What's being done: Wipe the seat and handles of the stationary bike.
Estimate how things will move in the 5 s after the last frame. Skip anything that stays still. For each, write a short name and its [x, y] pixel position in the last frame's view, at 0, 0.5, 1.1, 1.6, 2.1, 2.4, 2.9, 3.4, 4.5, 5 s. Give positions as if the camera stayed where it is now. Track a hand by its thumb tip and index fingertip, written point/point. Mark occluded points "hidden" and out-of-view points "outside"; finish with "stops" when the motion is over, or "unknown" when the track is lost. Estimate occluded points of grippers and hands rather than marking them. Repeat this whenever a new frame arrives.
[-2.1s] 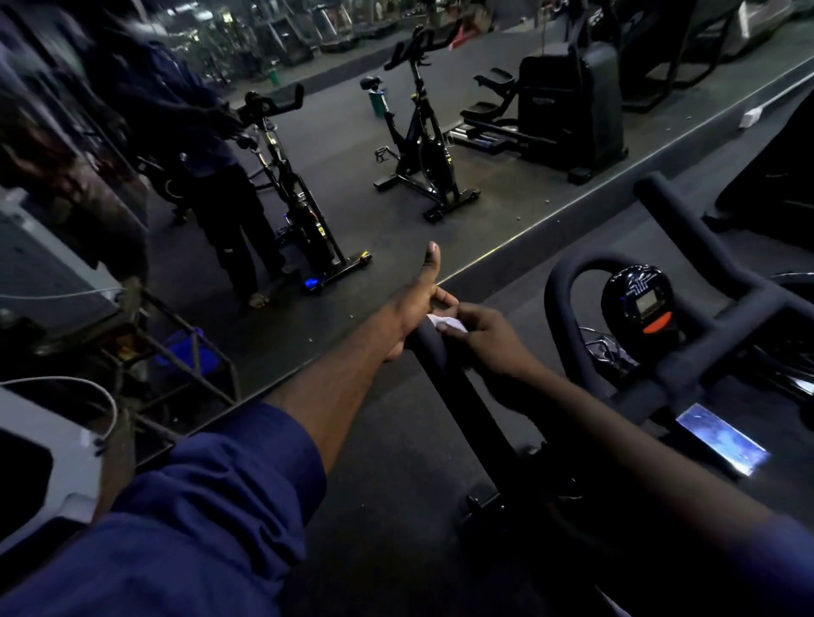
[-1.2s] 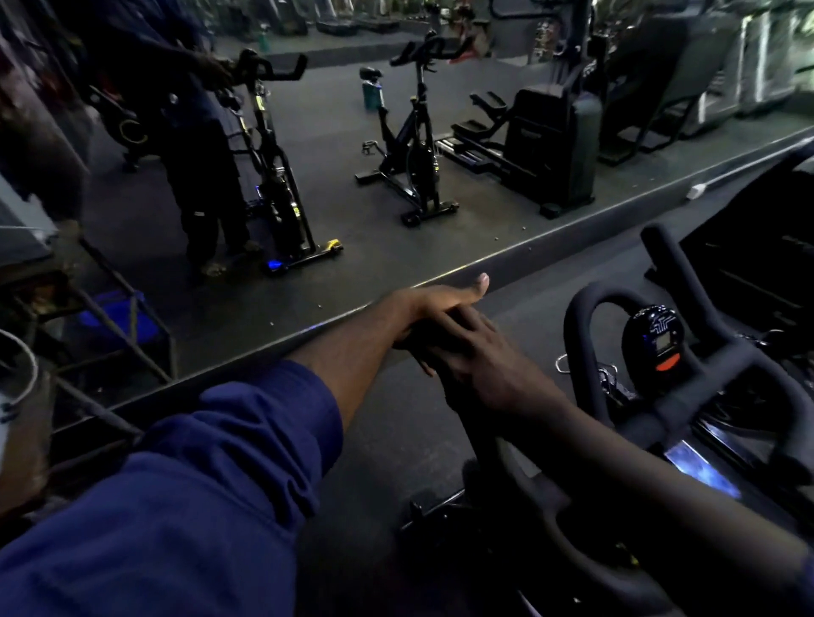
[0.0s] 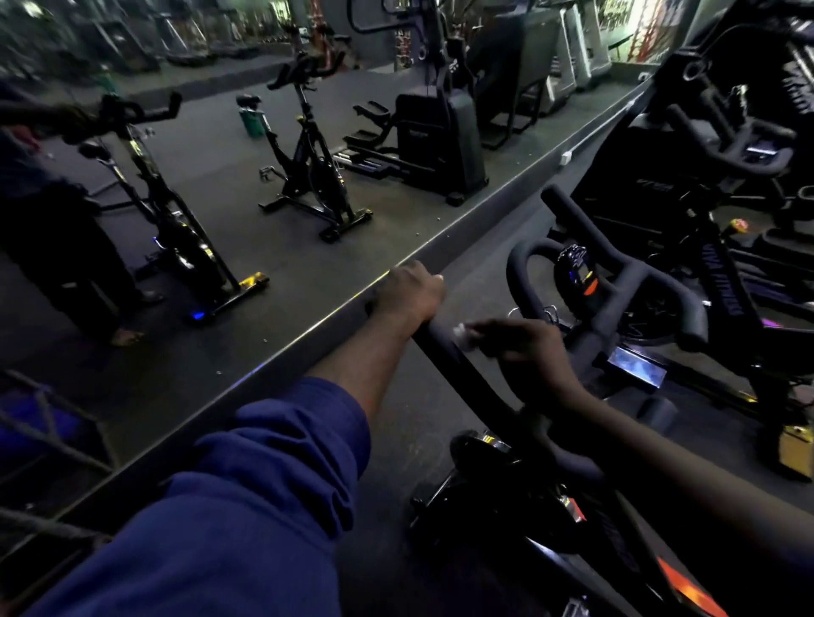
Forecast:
white wet wipe: [462, 335] [476, 336] [473, 353] [506, 378] [543, 406] [536, 411] [588, 343] [574, 384] [616, 446] [610, 449]
left hand: [439, 274]/[412, 279] [457, 295]/[417, 289] [451, 305]/[414, 295] [439, 306]/[415, 295] [494, 332]/[445, 329] [501, 347]/[463, 347] [517, 374]/[498, 363] [517, 381]/[521, 368] [577, 434]/[566, 428] [574, 426]/[572, 422]
right hand: [481, 344]/[460, 321] [505, 347]/[482, 339] [493, 379]/[481, 364] [490, 426]/[495, 433] [565, 425]/[554, 419] [554, 436]/[540, 426] [604, 361]/[588, 347] [554, 415]/[554, 401] [606, 493]/[589, 452] [599, 480]/[603, 440]

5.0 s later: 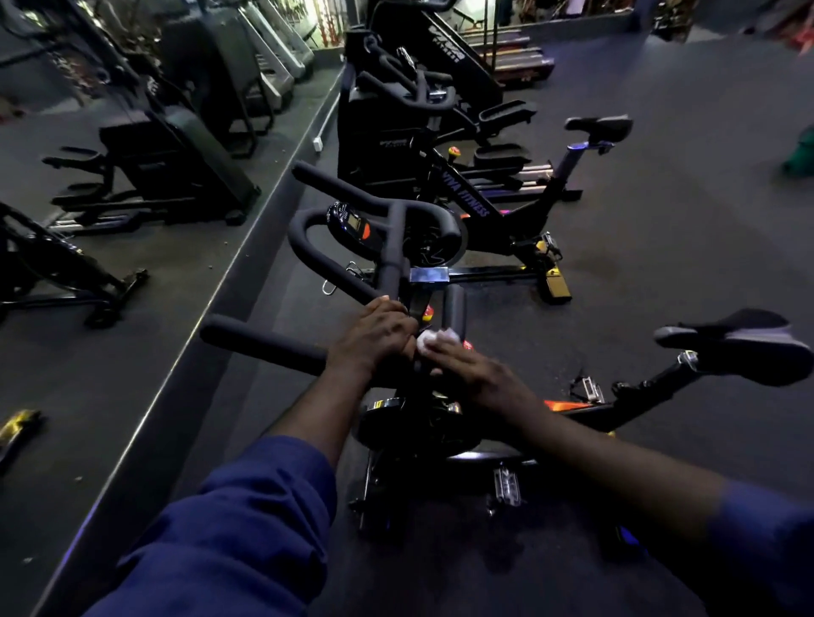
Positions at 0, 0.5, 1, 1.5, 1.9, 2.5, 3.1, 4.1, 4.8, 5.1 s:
white wet wipe: [435, 340] [448, 282] [449, 287] [463, 329] [440, 289] [431, 291] [315, 247] [279, 216] [309, 245] [360, 281]
left hand: [407, 340]/[406, 340] [415, 343]/[407, 345] [420, 344]/[411, 344] [413, 341]/[408, 346] [411, 341]/[409, 346] [377, 309]/[376, 301] [300, 292]/[296, 278] [241, 216]/[293, 239] [260, 204]/[307, 232] [300, 187]/[309, 206]
right hand: [439, 366]/[428, 337] [444, 312]/[440, 293] [443, 283]/[448, 294] [445, 347]/[460, 327] [456, 282]/[436, 289] [434, 283]/[426, 276] [340, 272]/[313, 257] [290, 240]/[275, 229] [322, 256]/[310, 243] [379, 296]/[369, 283]

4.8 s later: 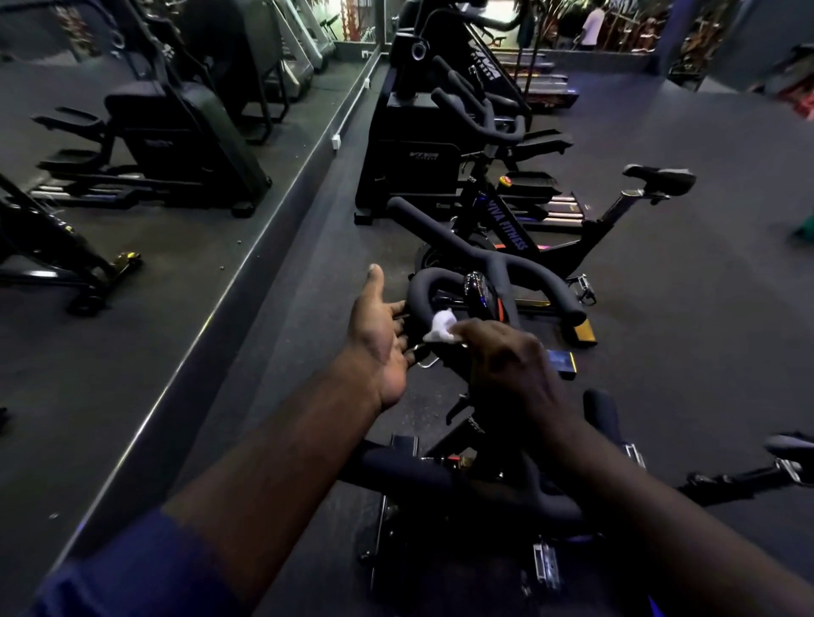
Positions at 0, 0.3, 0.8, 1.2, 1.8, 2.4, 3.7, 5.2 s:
white wet wipe: [443, 328] [495, 377] [526, 345] [520, 388] [476, 279] [480, 265] [479, 291] [489, 281]
left hand: [387, 268]/[439, 310] [438, 252]/[447, 277] [444, 265]/[436, 271] [448, 259]/[432, 270] [446, 257]/[426, 268] stops
right hand: [459, 345]/[445, 326] [521, 401]/[506, 381] [529, 382]/[520, 373] [527, 398]/[519, 389] [497, 299]/[486, 279] [494, 292]/[491, 275] [491, 312]/[485, 298] [487, 292]/[493, 279]

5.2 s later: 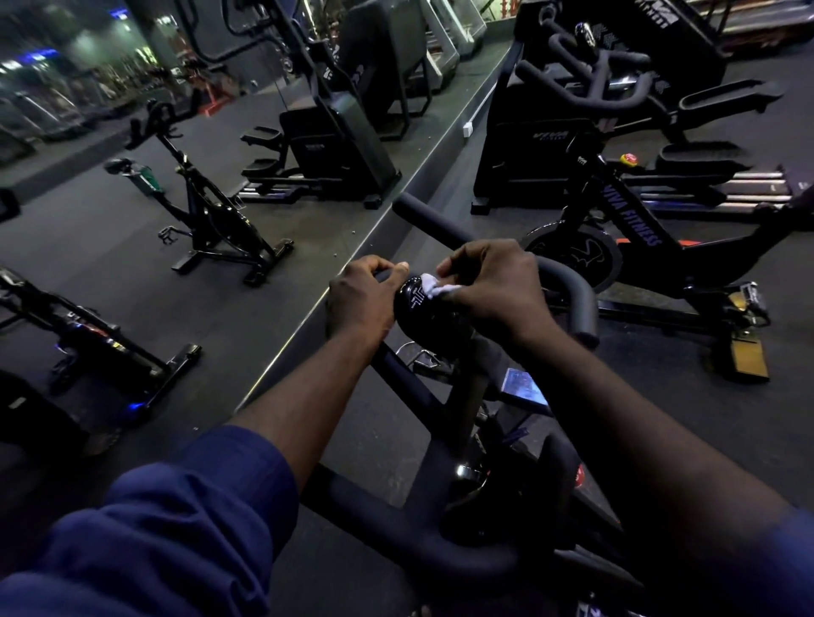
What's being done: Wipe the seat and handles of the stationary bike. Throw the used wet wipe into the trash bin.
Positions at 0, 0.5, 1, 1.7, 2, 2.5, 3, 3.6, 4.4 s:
white wet wipe: [436, 288] [426, 274] [389, 287] [475, 321] [476, 407] hidden hidden hidden outside
left hand: [404, 258]/[393, 267] [379, 233]/[397, 269] [351, 221]/[399, 273] [403, 252]/[401, 292] [472, 329]/[461, 292] unknown
right hand: [431, 300]/[443, 285] [466, 304]/[437, 277] [424, 344]/[396, 301] [475, 364]/[471, 358] [510, 443]/[488, 429] unknown

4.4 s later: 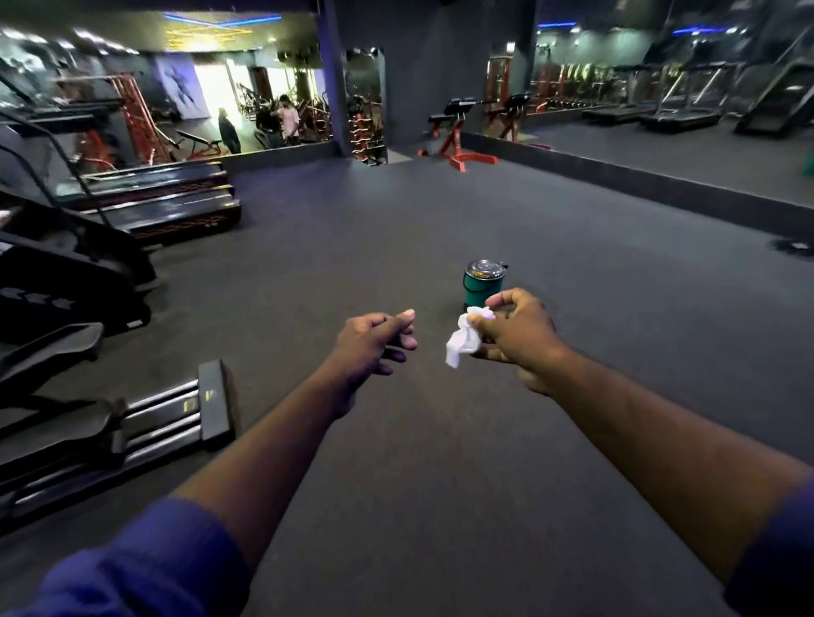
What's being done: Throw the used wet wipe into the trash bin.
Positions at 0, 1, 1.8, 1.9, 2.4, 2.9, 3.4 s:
white wet wipe: [467, 335] [463, 171] [490, 169] [491, 170] [491, 174] [495, 178] [495, 182]
left hand: [410, 306]/[410, 325] [434, 155]/[434, 165] [473, 158]/[471, 164] [475, 160]/[474, 166] [479, 165]/[478, 172] [483, 171]/[481, 178] [485, 172]/[483, 180]
right hand: [468, 310]/[485, 299] [462, 167]/[465, 164] [492, 171]/[492, 168] [493, 172]/[494, 169] [490, 175]/[493, 173] [494, 179]/[497, 177] [495, 183]/[497, 181]

